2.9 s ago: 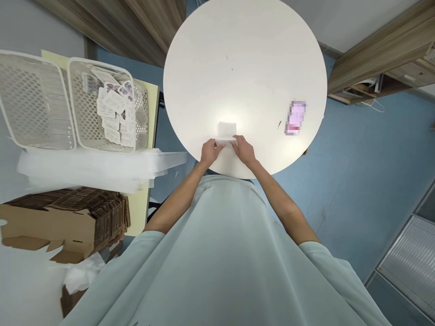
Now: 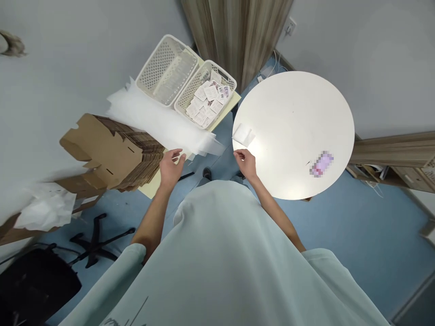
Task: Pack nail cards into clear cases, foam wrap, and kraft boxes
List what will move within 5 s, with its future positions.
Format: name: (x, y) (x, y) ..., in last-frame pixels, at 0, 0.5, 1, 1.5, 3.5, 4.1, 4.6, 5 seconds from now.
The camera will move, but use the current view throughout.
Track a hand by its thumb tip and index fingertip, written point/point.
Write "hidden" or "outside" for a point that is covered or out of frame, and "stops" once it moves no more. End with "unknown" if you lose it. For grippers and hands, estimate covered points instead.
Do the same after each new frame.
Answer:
kraft cardboard mailer box: (103, 152) (102, 150) (102, 151) (104, 153) (273, 157) stops
left hand: (184, 155)/(183, 151) (140, 169)/(137, 165) (129, 164)/(138, 165) (133, 166)/(140, 166) (260, 175)/(267, 176) (254, 169)/(255, 169) (252, 164)/(257, 154) (256, 160)/(259, 158)
right hand: (235, 151)/(232, 153) (181, 157)/(182, 160) (144, 169)/(142, 167) (149, 169)/(150, 170) (283, 176)/(284, 176) (280, 161)/(291, 150) (264, 178)/(281, 161) (266, 174)/(284, 159)

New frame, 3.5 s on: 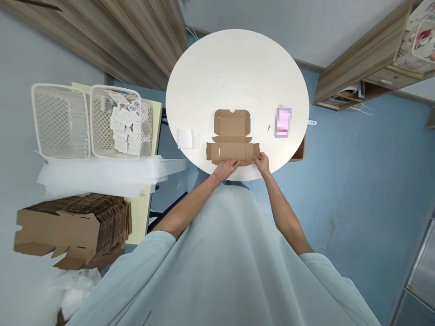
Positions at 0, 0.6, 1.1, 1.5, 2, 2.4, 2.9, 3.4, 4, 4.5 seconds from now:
left hand: (230, 167)/(239, 163) (220, 164)/(224, 163) (216, 161)/(217, 148) (217, 155)/(221, 151) (211, 158)/(210, 157) (221, 154)/(217, 151) (215, 154)/(217, 153) stops
right hand: (252, 155)/(254, 155) (241, 142)/(246, 126) (234, 168)/(242, 142) (236, 163)/(243, 138) (237, 162)/(242, 139) (232, 162)/(240, 138) (231, 162)/(240, 137) (254, 158)/(255, 159) (251, 154)/(250, 152) (248, 162)/(249, 145)

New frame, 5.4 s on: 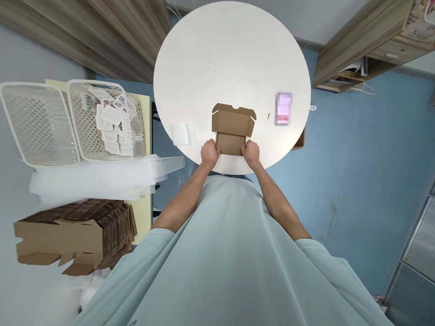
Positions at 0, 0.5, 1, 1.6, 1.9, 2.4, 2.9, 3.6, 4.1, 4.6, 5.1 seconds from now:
white foam-wrapped case: (181, 134) (181, 134) (179, 134) (212, 148) (230, 146) (232, 144) (234, 142) (234, 142) (234, 142) hidden hidden
kraft cardboard mailer box: (232, 133) (231, 133) (232, 132) (232, 132) (232, 132) (232, 132) (232, 132) (232, 129) (234, 135) (233, 140) (234, 145)
left hand: (215, 147)/(216, 147) (218, 148)/(217, 148) (183, 139)/(171, 135) (213, 150)/(211, 150) (230, 149)/(226, 150) (227, 147)/(226, 145) (211, 129)/(208, 122) (219, 123)/(213, 108) (219, 137)/(217, 126) (217, 150)/(220, 141) (217, 158)/(220, 152)
right hand: (246, 146)/(243, 149) (245, 144)/(244, 148) (253, 147)/(253, 152) (225, 149)/(227, 152) (232, 145)/(236, 151) (239, 145)/(237, 150) (255, 134)/(255, 137) (245, 118)/(249, 110) (249, 136)/(248, 128) (248, 151)/(246, 142) (245, 161)/(244, 155)

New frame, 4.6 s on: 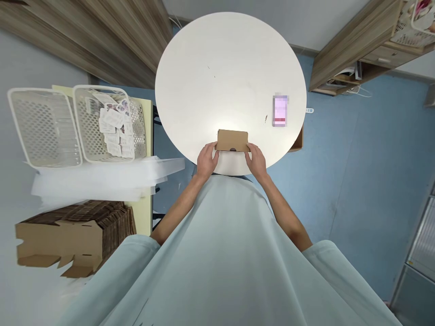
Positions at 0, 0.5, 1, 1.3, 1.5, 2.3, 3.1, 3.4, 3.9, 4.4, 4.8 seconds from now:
kraft cardboard mailer box: (232, 141) (232, 147) (232, 149) (232, 149) (232, 149) (231, 145) (232, 145) (233, 146) (236, 150) (238, 154) (237, 175)
left hand: (216, 151)/(219, 142) (216, 159)/(219, 153) (215, 156)/(218, 155) (218, 156)/(218, 153) (218, 156)/(219, 152) (218, 156)/(221, 152) (218, 146)/(218, 141) (219, 144)/(218, 141) (224, 160)/(221, 153) (226, 160)/(222, 156) (224, 184)/(221, 175)
right hand: (246, 151)/(245, 143) (244, 162)/(243, 156) (246, 158)/(244, 158) (246, 158)/(245, 157) (247, 157)/(245, 156) (244, 153)/(243, 151) (246, 143)/(246, 140) (246, 143)/(245, 140) (246, 156)/(248, 150) (249, 163)/(253, 163) (252, 185)/(255, 180)

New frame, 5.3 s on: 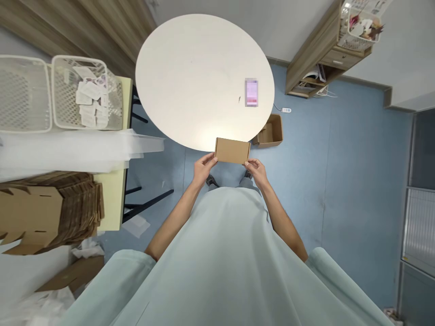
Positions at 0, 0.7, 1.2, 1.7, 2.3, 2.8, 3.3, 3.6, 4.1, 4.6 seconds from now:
kraft cardboard mailer box: (232, 151) (292, 141) (296, 120) (282, 116) (268, 119) (268, 120) (268, 120) (268, 120) (268, 120) hidden
left hand: (219, 156)/(217, 153) (281, 148)/(274, 144) (295, 125)/(291, 124) (283, 120)/(280, 121) (270, 122)/(268, 124) (269, 124)/(267, 125) unknown
right hand: (246, 162)/(249, 162) (299, 147)/(298, 149) (292, 126)/(295, 127) (280, 122)/(280, 124) (268, 127)/(269, 126) (271, 128)/(269, 127) (291, 116)/(291, 118) (310, 110)/(309, 112) (322, 111)/(318, 114) (281, 125)/(276, 125)

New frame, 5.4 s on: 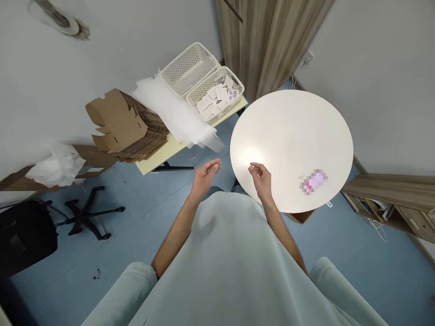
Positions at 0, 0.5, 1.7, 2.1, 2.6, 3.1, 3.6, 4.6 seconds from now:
press-on nail card: hidden hidden hidden (215, 93) (236, 136) (241, 146) (242, 145) (238, 136)
left hand: (218, 164)/(220, 161) (200, 124)/(203, 123) unknown
right hand: (250, 166)/(249, 165) (240, 143)/(241, 145) (227, 130)/(230, 136) (229, 131)/(231, 135) (226, 137)/(238, 136) (242, 146)/(237, 149) (242, 149)/(240, 158) (230, 139)/(236, 146)

